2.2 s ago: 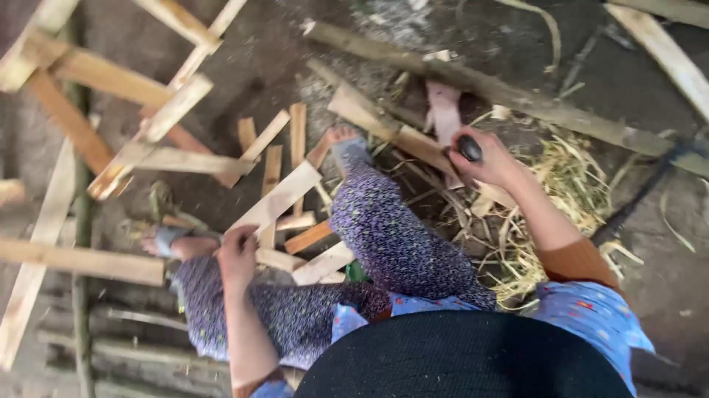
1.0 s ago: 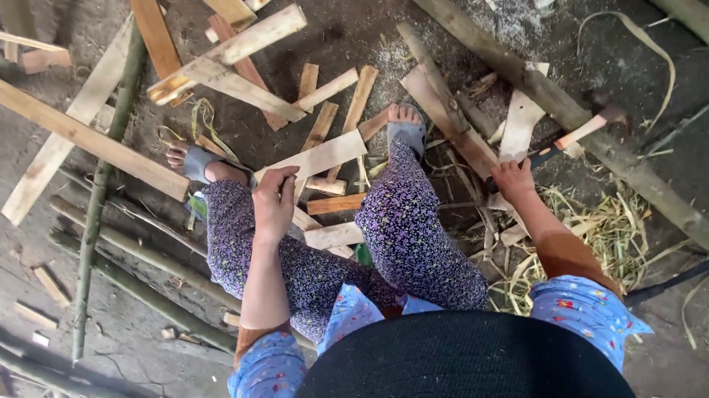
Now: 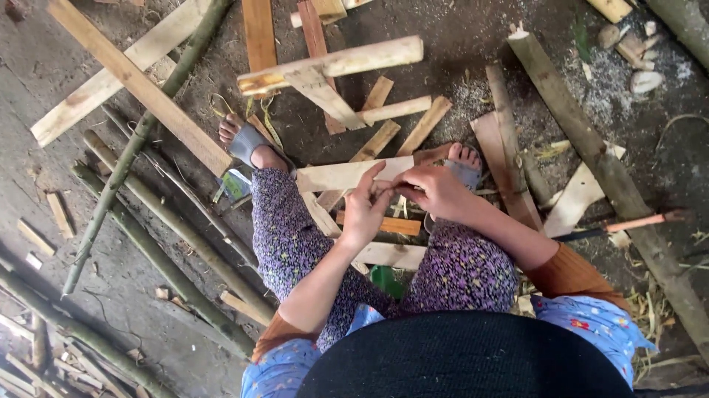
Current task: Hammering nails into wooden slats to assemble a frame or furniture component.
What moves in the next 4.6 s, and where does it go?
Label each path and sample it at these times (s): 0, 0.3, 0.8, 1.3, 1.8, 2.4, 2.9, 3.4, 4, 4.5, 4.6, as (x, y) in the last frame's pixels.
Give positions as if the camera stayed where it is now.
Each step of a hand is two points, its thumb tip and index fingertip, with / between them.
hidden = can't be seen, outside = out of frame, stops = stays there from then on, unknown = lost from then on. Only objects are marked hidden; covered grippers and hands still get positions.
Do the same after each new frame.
wooden frame of logs and slats: (316, 50) (316, 50) (316, 50) (316, 50) (316, 50) (316, 50) (316, 50) (316, 50) (329, 9) outside outside
left hand: (390, 195)/(385, 164) (380, 191)/(366, 158) (383, 198)/(376, 168) (376, 201)/(373, 173) (415, 243)/(413, 229) (542, 393)/(533, 367) outside outside/(472, 392) (265, 98)/(268, 96) (264, 103)/(270, 93) (262, 105)/(267, 95)
right hand: (398, 189)/(392, 183) (397, 165)/(398, 161) (430, 54)/(428, 59) (455, 71)/(452, 76) (484, 183)/(486, 182) (510, 142)/(503, 140) (586, 146)/(579, 134) (510, 100)/(506, 91) (338, 113)/(334, 88) (355, 81)/(353, 64) (359, 78)/(358, 59)

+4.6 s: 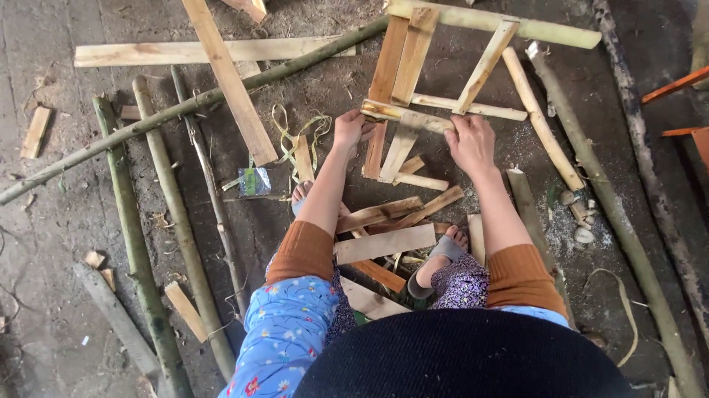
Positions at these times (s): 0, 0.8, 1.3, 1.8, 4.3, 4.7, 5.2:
wooden frame of logs and slats: (445, 83) (436, 86) (432, 92) (432, 92) (408, 107) (408, 108) (403, 120)
left hand: (361, 116)/(364, 111) (363, 106)/(370, 107) (384, 81)/(374, 62) (445, 114)/(464, 79) (349, 137)/(351, 116) (354, 130)/(354, 113) (347, 131)/(343, 113)
right hand: (447, 131)/(453, 119) (459, 119)/(456, 99) (570, 99)/(572, 90) (552, 122)/(557, 117) unknown

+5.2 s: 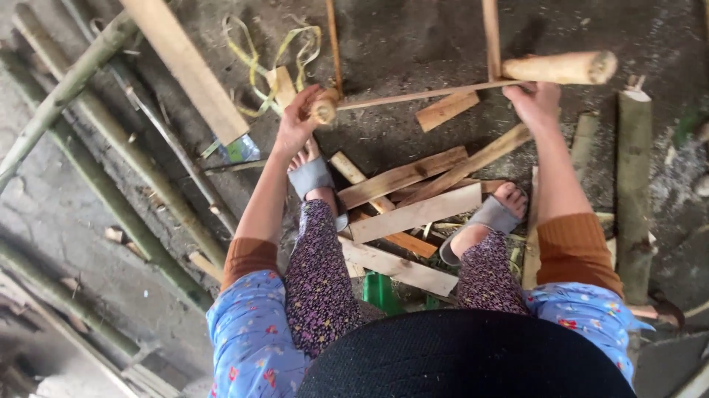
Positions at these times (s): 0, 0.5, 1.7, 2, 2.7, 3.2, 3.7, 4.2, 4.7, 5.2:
wooden frame of logs and slats: (415, 55) (415, 58) (414, 61) (412, 61) (417, 65) (411, 76) (397, 76) (402, 68) (410, 56) (406, 61)
left hand: (325, 114)/(317, 86) (295, 96)/(306, 92) (330, 116)/(325, 86) (330, 115)/(325, 87) (332, 120)/(329, 93) (328, 126)/(325, 97) (325, 126)/(319, 102) (410, 162)/(407, 150) (476, 112)/(455, 101) (465, 106)/(459, 93)
right hand: (508, 96)/(520, 84) (505, 96)/(515, 87) (339, 113)/(350, 81) (343, 112)/(342, 89) (360, 103)/(357, 104) (480, 112)/(492, 105) (459, 101)/(461, 101) (467, 109)/(476, 97) (530, 102)/(556, 73) (517, 95)/(535, 66)

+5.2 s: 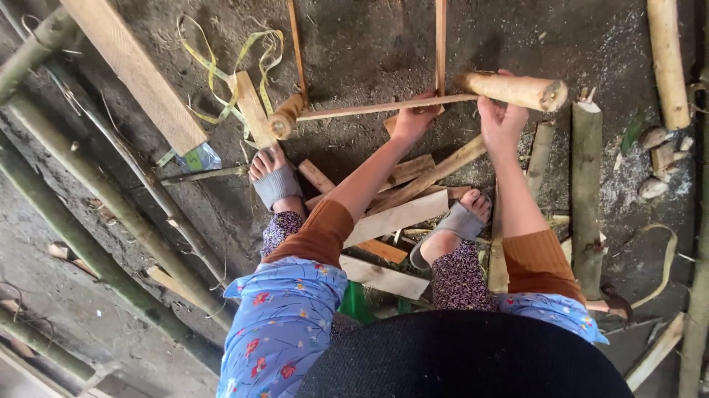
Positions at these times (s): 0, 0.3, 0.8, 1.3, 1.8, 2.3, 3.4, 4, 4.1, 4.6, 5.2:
left hand: (436, 107)/(430, 94) (435, 107)/(425, 91) (431, 114)/(428, 102) (429, 126)/(426, 117) (417, 176)/(416, 166) (291, 157)/(279, 144) (294, 135)/(287, 116) (290, 167)/(285, 157) (296, 178)/(293, 168) (373, 247)/(368, 218) (405, 305)/(404, 272)
right hand: (485, 96)/(500, 67) (489, 101)/(494, 83) (491, 110)/(488, 96) (495, 111)/(497, 92) (511, 149)/(518, 129) (448, 208)/(450, 207) (459, 208)/(462, 204) (460, 201)/(462, 199) (459, 199)/(462, 196) (454, 192)/(460, 194) (470, 190)/(488, 180)

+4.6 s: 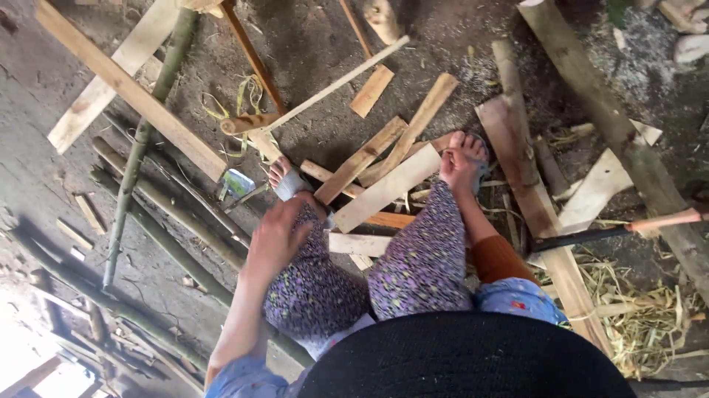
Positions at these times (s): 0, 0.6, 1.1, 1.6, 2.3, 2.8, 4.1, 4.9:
left hand: (315, 222)/(307, 199) (362, 270)/(353, 239) (324, 274)/(321, 242) (292, 182)/(281, 162) (279, 163)/(260, 149) (283, 162)/(267, 149) (295, 170)/(284, 157) (303, 180)/(302, 175)
right hand: (441, 158)/(450, 157) (450, 150)/(465, 134) (442, 157)/(450, 152) (421, 143)/(431, 144) (376, 88)/(377, 76) (379, 83)/(377, 89) (375, 91)/(376, 86) (376, 109)/(371, 97)

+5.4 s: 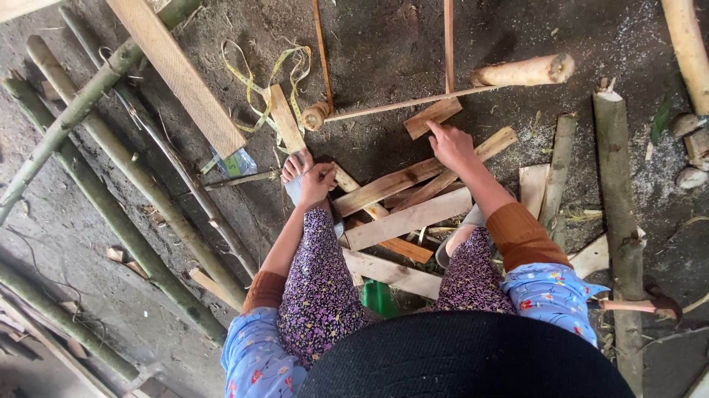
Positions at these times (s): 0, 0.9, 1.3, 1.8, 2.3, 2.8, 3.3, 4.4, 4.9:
short wooden offcut: (433, 117) (438, 120) (442, 133) stops
left hand: (332, 172)/(331, 167) (331, 172)/(332, 166) (331, 171)/(331, 165) (331, 170)/(331, 165) (329, 170)/(328, 167) (326, 169)/(325, 167) (329, 169)/(329, 167) (328, 168)/(328, 166) (316, 165)/(309, 158)
right hand: (433, 138)/(427, 120) (431, 141)/(423, 120) (431, 142)/(430, 131) (442, 146)/(441, 131) (469, 200)/(470, 194) (465, 200)/(466, 198) (465, 201)/(466, 200) (464, 201)/(466, 200) (481, 196)/(492, 193)

